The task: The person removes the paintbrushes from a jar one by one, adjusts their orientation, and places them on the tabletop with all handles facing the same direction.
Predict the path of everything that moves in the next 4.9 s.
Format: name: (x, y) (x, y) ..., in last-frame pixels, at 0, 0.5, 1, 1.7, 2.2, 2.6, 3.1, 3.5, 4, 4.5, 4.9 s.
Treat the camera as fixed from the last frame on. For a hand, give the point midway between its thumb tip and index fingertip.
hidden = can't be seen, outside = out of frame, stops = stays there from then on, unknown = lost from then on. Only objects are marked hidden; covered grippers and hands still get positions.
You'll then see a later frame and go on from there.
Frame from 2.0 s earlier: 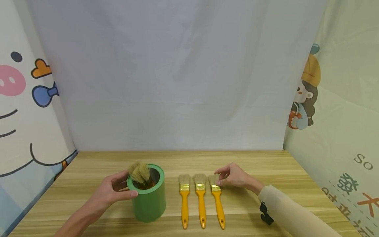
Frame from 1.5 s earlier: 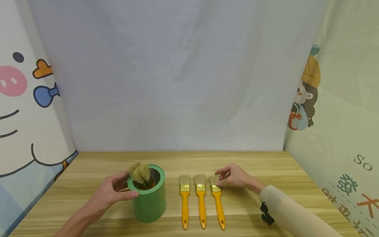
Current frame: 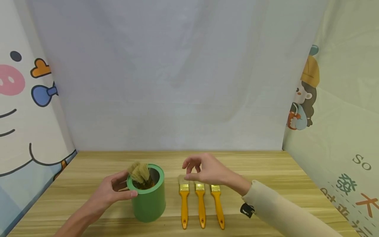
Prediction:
narrow yellow-handled paintbrush: (143, 175) (143, 175) (143, 175) (145, 172) (147, 170) (147, 171) (148, 170) (150, 172) (150, 167) (152, 157) (159, 146)
right hand: (182, 171) (162, 170) (148, 169) (144, 168) (146, 167) (147, 166) (147, 164) (147, 158) (148, 147) (151, 136) (161, 124)

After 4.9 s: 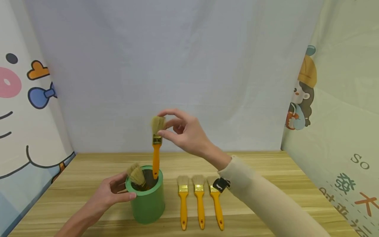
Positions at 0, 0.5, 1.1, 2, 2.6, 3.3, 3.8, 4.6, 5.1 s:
narrow yellow-handled paintbrush: (157, 147) (177, 151) (204, 171) (230, 194) (232, 200) (231, 200) (231, 201) (230, 201) (231, 205)
right hand: (158, 125) (177, 129) (201, 147) (223, 168) (223, 176) (221, 177) (221, 178) (221, 178) (223, 173)

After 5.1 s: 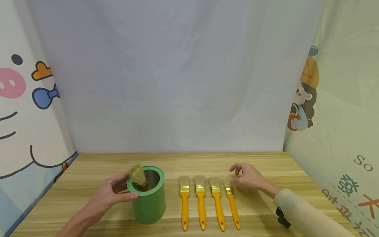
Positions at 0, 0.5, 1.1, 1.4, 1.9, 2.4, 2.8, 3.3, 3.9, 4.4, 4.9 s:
narrow yellow-handled paintbrush: (140, 178) (140, 178) (140, 178) (140, 178) (140, 178) (136, 181) (136, 180) (139, 177) (148, 165) (152, 151) (162, 147)
right hand: (225, 173) (214, 167) (175, 164) (154, 168) (140, 172) (137, 176) (136, 175) (137, 167) (143, 148) (149, 131) (161, 125)

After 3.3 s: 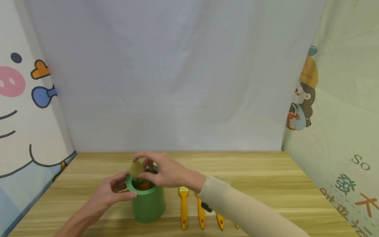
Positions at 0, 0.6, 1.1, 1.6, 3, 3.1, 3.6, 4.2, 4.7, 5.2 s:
narrow yellow-handled paintbrush: (139, 176) (148, 164) (152, 150) (162, 146) (224, 180) (229, 183) (244, 192) (247, 197) (245, 200) (246, 200)
right hand: (137, 166) (143, 147) (149, 130) (161, 124) (218, 157) (222, 158) (235, 166) (236, 173) (233, 176) (233, 178)

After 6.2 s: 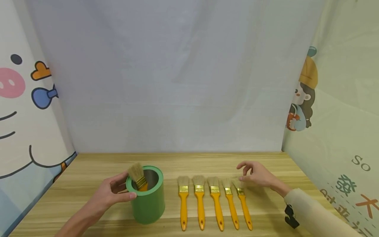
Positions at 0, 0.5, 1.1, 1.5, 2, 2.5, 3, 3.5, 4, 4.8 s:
wide yellow-handled paintbrush: (139, 178) (139, 178) (139, 178) (139, 178) (136, 177) (137, 178) (139, 178) (139, 177) (142, 172) (146, 158)
right hand: (232, 170) (196, 164) (154, 167) (143, 167) (136, 169) (136, 170) (139, 168) (139, 168) (141, 158) (145, 137)

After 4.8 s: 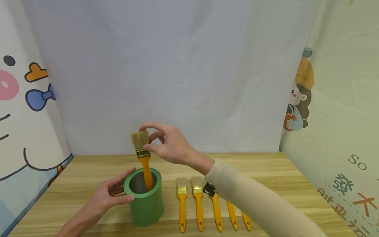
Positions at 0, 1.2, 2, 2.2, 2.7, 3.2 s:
wide yellow-handled paintbrush: (144, 160) (183, 159) (219, 181) (228, 184) (246, 193) (256, 200)
right hand: (142, 138) (182, 135) (216, 155) (225, 158) (239, 167) (247, 175)

